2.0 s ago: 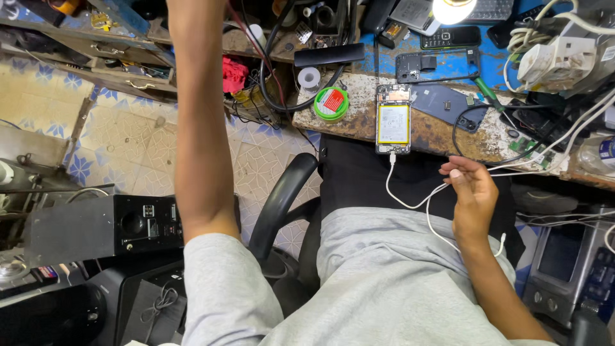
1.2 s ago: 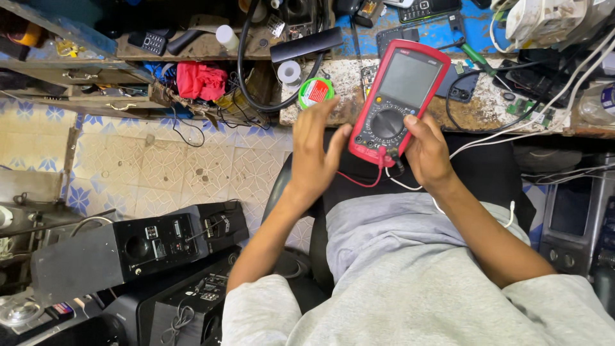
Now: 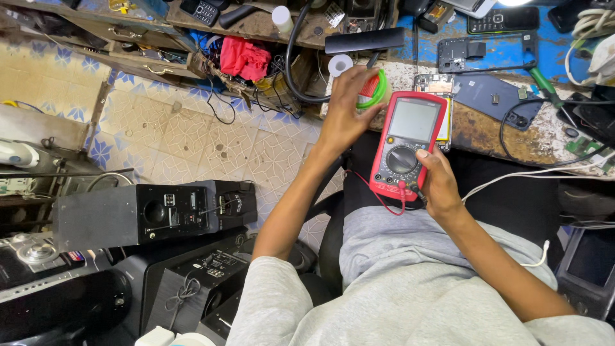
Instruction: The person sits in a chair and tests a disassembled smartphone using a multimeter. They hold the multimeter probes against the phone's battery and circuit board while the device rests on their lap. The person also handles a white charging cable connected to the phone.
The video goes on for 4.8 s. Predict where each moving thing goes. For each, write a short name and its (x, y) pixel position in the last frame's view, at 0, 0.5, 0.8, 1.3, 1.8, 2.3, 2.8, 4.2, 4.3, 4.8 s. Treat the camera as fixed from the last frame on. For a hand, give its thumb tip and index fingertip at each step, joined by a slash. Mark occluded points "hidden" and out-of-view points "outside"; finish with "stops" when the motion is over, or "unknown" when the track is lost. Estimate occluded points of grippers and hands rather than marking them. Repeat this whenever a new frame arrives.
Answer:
red digital multimeter: (407, 145) (395, 157) (371, 153) (374, 117) (380, 115) (377, 120) (396, 125) (395, 118) (392, 116) (369, 95)
green-lidded jar: (372, 89) (259, 28) (261, 15) (263, 19) (257, 23) (250, 17) stops
left hand: (386, 107)/(377, 70) (270, 36)/(250, 10) (272, 20)/outside (272, 28)/(243, 8) (268, 25)/(234, 13) (298, 78)/(307, 74) (384, 146)/(378, 108) (361, 120)/(359, 116) (355, 115)/(349, 113) (344, 91)/(354, 93)
right hand: (419, 150)/(411, 134) (407, 162)/(396, 148) (378, 163)/(370, 150) (391, 147)/(382, 132) (400, 144)/(405, 141) (381, 149)/(379, 143) (416, 156)/(378, 151) (394, 159)/(383, 146) (393, 154)/(383, 143) (377, 127)/(384, 99)

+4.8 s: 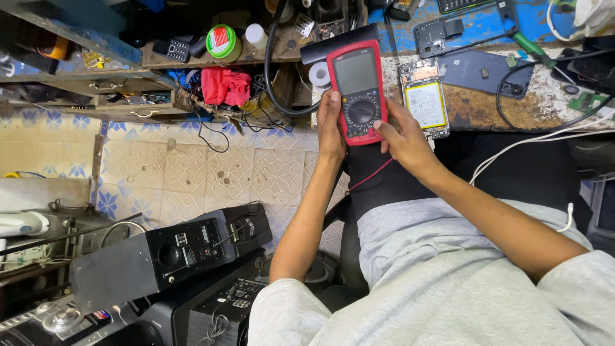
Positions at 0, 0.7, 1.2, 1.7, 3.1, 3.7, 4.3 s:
red digital multimeter: (358, 93) (366, 86) (364, 82) stops
left hand: (333, 95)/(343, 94) (349, 84)/(352, 79) (347, 84)/(350, 76) (351, 87)/(351, 74) (381, 205)/(389, 193) (359, 144)/(387, 164) (436, 269)/(440, 282)
right hand: (375, 124)/(375, 95) (379, 145)/(392, 106) (380, 155)/(390, 113) (381, 174)/(386, 141) (416, 146)/(402, 159) (423, 216)/(408, 222) (434, 222)/(406, 214)

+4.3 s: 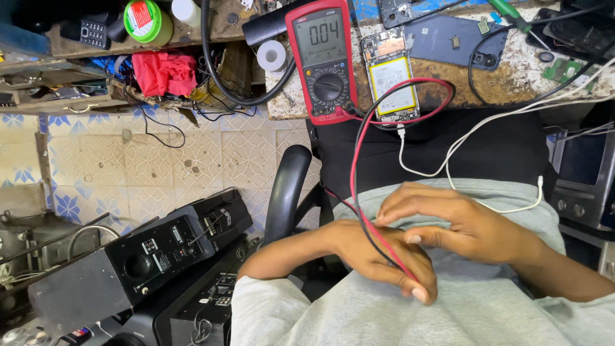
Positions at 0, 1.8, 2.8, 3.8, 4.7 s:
opened smartphone with exposed battery: (391, 79) (391, 79) (383, 64) (396, 69) (407, 80)
red multimeter probe: hidden hidden (398, 124) (385, 105) (396, 106)
black multimeter probe: hidden hidden (474, 58) (427, 77) (481, 42)
left hand: (417, 297)/(421, 303) (475, 204)/(482, 159) (416, 97)/(406, 65) (409, 91)/(401, 74) (418, 94)/(420, 77)

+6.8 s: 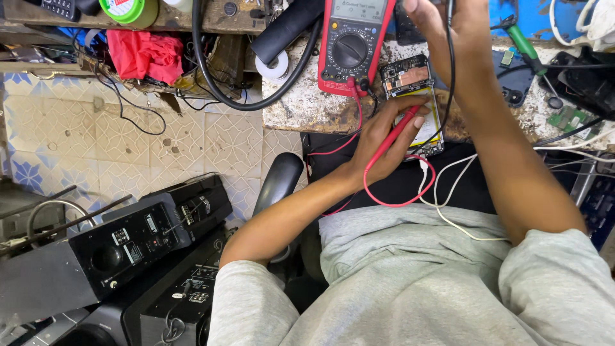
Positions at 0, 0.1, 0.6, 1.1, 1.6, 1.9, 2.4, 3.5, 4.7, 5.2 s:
opened smartphone with exposed battery: (412, 108) (412, 108) (416, 105) (415, 103) (429, 107) stops
red multimeter probe: (393, 136) (391, 137) (398, 133) (405, 135) (414, 129) (415, 124) (413, 121) stops
black multimeter probe: hidden (467, 25) (484, 93) (482, 84) (516, 70) (506, 69) stops
left hand: (418, 120)/(423, 102) (414, 122)/(418, 103) (416, 113)/(426, 90) (418, 113)/(424, 96) (432, 107)/(434, 89) (433, 104)/(435, 87) stops

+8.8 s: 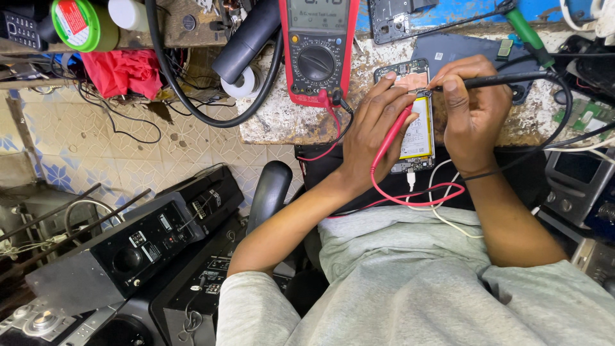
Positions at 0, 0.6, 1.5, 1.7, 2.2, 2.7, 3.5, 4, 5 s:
opened smartphone with exposed battery: (409, 116) (409, 117) (412, 120) (413, 123) (409, 121) (399, 112) (399, 108) (398, 109) (403, 116)
red multimeter probe: (394, 132) (394, 132) (389, 138) (389, 141) (389, 145) (387, 141) (390, 142) (382, 153) (385, 173)
black multimeter probe: (487, 82) (487, 81) (537, 137) (490, 190) (430, 186) (424, 179) (430, 158) (437, 158) (505, 162)
left hand: (412, 116)/(414, 96) (412, 116)/(414, 97) (410, 122)/(413, 103) (409, 124)/(413, 106) (407, 122)/(411, 106) (397, 118)/(400, 101) (397, 116)/(401, 99) (401, 129)/(405, 110) (417, 172)/(432, 156)
right hand: (453, 75)/(440, 83) (453, 74)/(438, 84) (508, 118)/(491, 113) (468, 148)/(462, 145) (438, 155)/(428, 154) (422, 149)/(432, 149) (429, 131)/(421, 138) (421, 133)/(426, 132) (474, 152)/(483, 134)

